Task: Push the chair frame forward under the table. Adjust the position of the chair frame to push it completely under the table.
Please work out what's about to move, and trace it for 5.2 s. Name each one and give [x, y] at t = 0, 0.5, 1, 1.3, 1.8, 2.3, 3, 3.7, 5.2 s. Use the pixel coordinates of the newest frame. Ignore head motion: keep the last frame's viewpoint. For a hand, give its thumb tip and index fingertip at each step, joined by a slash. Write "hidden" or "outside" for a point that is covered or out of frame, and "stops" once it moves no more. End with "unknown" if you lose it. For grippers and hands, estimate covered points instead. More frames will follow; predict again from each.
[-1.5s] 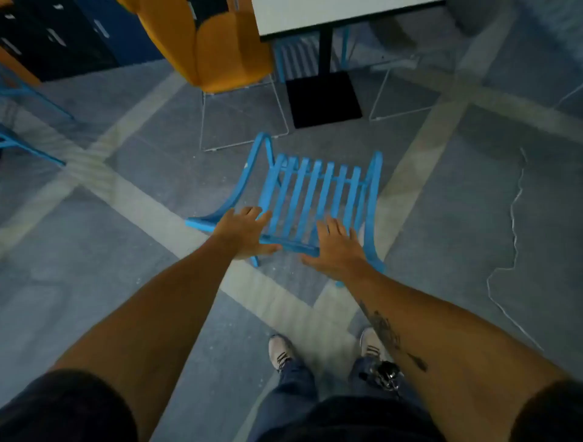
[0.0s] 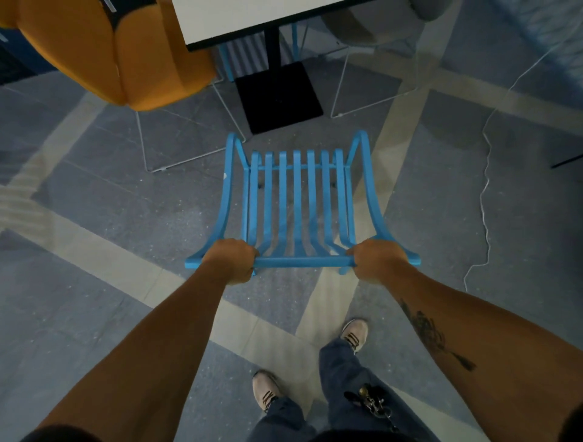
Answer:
blue slatted metal chair: [298, 208] [314, 167] [313, 135] [310, 109] [308, 79] [314, 70] [319, 66] [308, 58] [308, 42]
left hand: [249, 264]/[253, 260] [270, 222]/[270, 219] [279, 188]/[275, 187] [282, 158]/[278, 160] [283, 127]/[280, 130] [282, 126]/[294, 118] [274, 116]/[287, 113] [277, 113]/[279, 111] [285, 93]/[284, 93]
right hand: [359, 262]/[352, 258] [375, 209]/[368, 210] [373, 172]/[367, 173] [373, 143]/[367, 147] [371, 108]/[363, 115] [372, 100]/[367, 104] [368, 102]/[363, 105] [368, 88]/[361, 93] [371, 64]/[368, 68]

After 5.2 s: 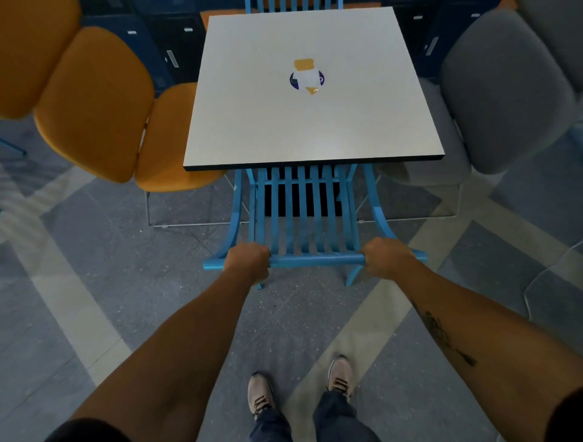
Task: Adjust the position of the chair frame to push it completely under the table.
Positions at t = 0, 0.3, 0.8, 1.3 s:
right hand: [371, 263]/[369, 260] [371, 256]/[369, 254] [362, 254]/[361, 251] [363, 254]/[362, 252]

